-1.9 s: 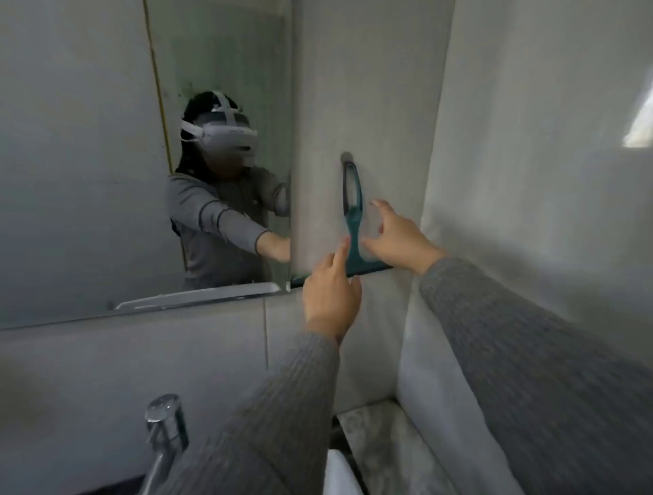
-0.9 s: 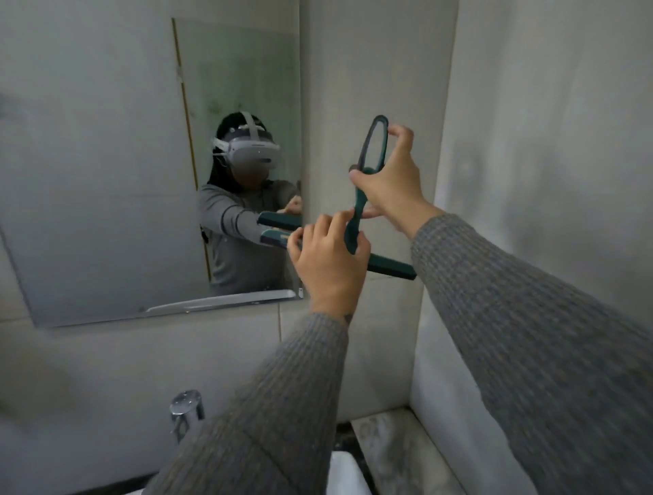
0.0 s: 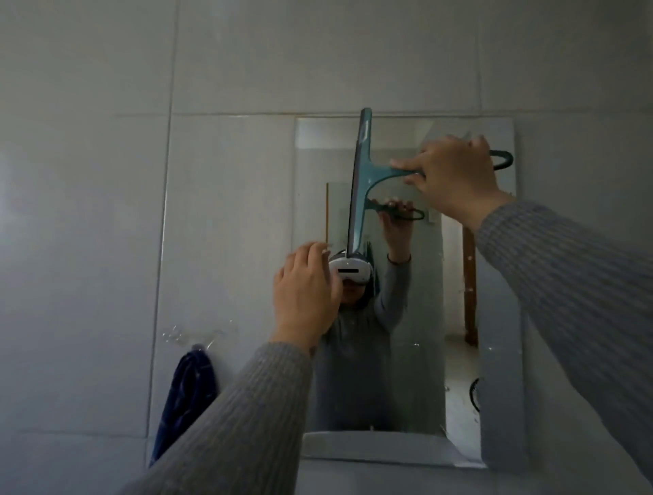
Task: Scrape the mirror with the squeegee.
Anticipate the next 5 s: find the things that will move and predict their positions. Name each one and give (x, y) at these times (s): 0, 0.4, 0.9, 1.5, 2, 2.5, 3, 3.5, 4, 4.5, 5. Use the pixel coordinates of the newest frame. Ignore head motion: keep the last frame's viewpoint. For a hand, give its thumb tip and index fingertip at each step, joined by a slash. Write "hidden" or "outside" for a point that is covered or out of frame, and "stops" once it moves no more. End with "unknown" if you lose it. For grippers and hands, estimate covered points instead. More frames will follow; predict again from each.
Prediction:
teal squeegee: (388, 173) (322, 136) (361, 132) (470, 136) (491, 180) (420, 203) (341, 213) (369, 228) (411, 236) (500, 250) (487, 283)
left hand: (335, 267)/(327, 246) (363, 268)/(328, 225) (365, 271)/(327, 224) (365, 274)/(326, 226) (363, 276)/(324, 229) (356, 282)/(320, 233) (351, 306)/(318, 256) (349, 288)/(302, 245) (356, 309)/(315, 251) stops
right hand: (406, 168)/(393, 157) (337, 142)/(317, 123) (382, 140)/(366, 119) (487, 149)/(472, 125) (487, 191)/(487, 178) (410, 203)/(418, 195) (347, 220)/(344, 205) (377, 239)/(366, 216) (424, 239)/(407, 224) (502, 257)/(501, 243) (487, 286)/(488, 283)

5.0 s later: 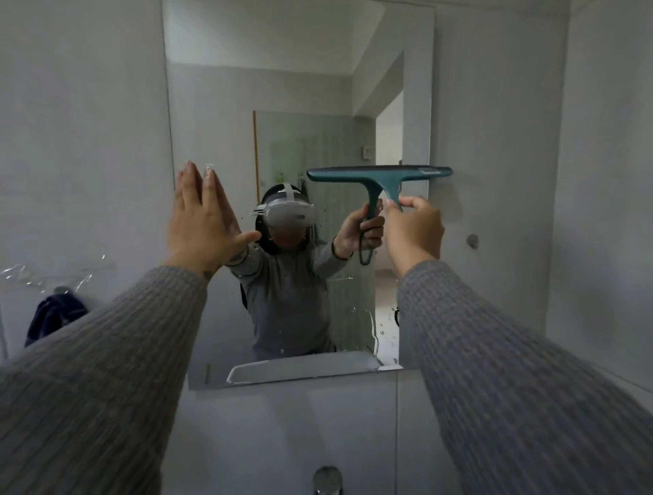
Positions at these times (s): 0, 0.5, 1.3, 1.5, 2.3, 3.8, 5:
teal squeegee: (393, 194) (316, 227) (286, 245) (325, 242) (371, 306) (357, 335) (349, 409)
left hand: (259, 232)/(203, 164) (206, 199)/(181, 172) (234, 245)/(214, 187) (235, 246)/(214, 188) (234, 243)/(211, 189) (270, 283)/(248, 230) (268, 287)/(245, 233)
right hand: (392, 198)/(395, 196) (320, 226)/(327, 226) (300, 244)/(299, 234) (336, 241)/(337, 228) (365, 302)/(371, 301) (367, 333)/(366, 321) (347, 401)/(349, 406)

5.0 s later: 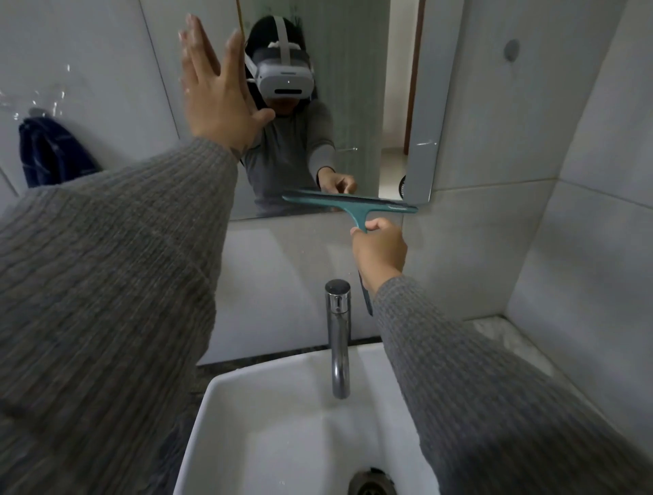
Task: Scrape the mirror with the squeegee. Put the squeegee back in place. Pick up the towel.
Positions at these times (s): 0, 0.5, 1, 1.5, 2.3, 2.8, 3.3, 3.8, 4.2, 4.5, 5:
teal squeegee: (360, 220) (347, 252) (414, 246) (497, 158) (534, 123) (519, 134) (498, 3) stops
dark blue striped towel: (53, 158) (53, 158) (53, 158) (53, 158) (53, 158) (53, 158) (53, 158) (53, 158) (75, 208) (55, 200) (78, 14)
left hand: (269, 109)/(233, 31) (285, 157)/(272, 113) (377, 251)/(397, 215) (433, 198)/(467, 151) (452, 202)/(464, 159) (464, 213)/(461, 171) (341, 162)/(338, 127) (79, 134)/(33, 82) (74, 179)/(9, 129) (41, 161)/outside outside
right hand: (356, 226)/(358, 230) (352, 254)/(354, 253) (416, 249)/(427, 241) (481, 134)/(507, 116) (501, 87)/(525, 65) (491, 99)/(517, 75) (359, 112)/(369, 94) (91, 103)/(97, 88) (41, 138)/(47, 114) (23, 117)/(25, 88) outside

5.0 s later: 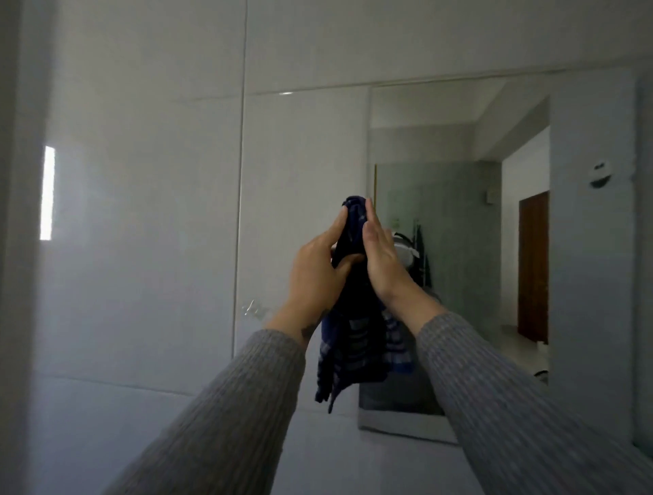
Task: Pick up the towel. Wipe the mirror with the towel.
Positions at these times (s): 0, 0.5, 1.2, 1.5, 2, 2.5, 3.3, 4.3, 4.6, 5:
dark blue striped towel: (357, 306) (428, 223) (389, 192) (388, 196) (419, 191) (531, 192) (520, 238) (448, 279) (505, 286) (575, 303)
left hand: (354, 253)/(345, 203) (383, 183)/(379, 154) (381, 239)/(363, 198) (381, 238)/(364, 198) (381, 239)/(364, 199) (425, 224)/(393, 184) (421, 229)/(392, 186) (378, 274)/(344, 235) (386, 277)/(346, 239) (392, 290)/(348, 241)
right hand: (366, 219)/(367, 195) (417, 149)/(433, 114) (371, 123)/(374, 89) (369, 130)/(372, 96) (395, 126)/(402, 91) (511, 124)/(530, 89) (494, 166)/(516, 132) (413, 219)/(409, 189) (480, 217)/(490, 187) (589, 238)/(612, 210)

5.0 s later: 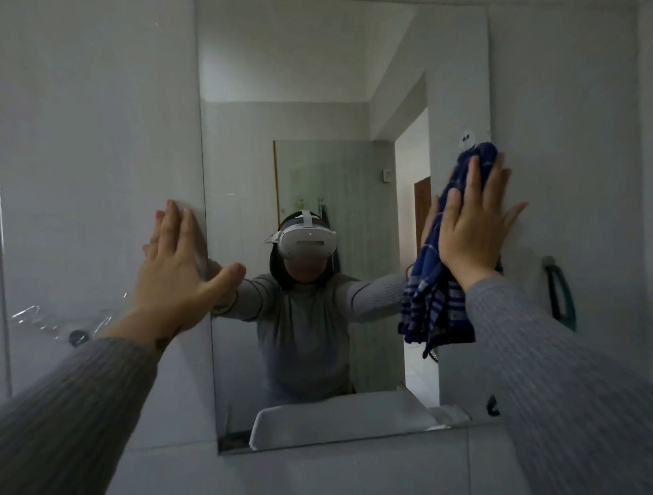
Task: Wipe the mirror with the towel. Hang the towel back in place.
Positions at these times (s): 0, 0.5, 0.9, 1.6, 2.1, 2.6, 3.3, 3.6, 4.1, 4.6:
dark blue striped towel: (445, 260) (391, 302) (287, 323) (363, 366) (455, 393) (390, 425) (310, 441) outside (83, 437) (65, 377)
left hand: (245, 268)/(184, 207) (239, 265)/(182, 208) (224, 333)/(185, 279) (236, 375)/(201, 322) (237, 377)/(201, 321) (235, 379)/(197, 324) (193, 398)/(185, 351) (172, 421)/(188, 392) (60, 387)/(71, 379) (27, 342)/(49, 329)
right hand: (456, 189)/(476, 158) (390, 228)/(412, 194) (236, 258)/(239, 216) (335, 305)/(338, 267) (464, 340)/(479, 309) (367, 376)/(381, 338) (243, 440)/(214, 417) (206, 456)/(197, 406) (114, 385)/(108, 365) (86, 338)/(83, 316)

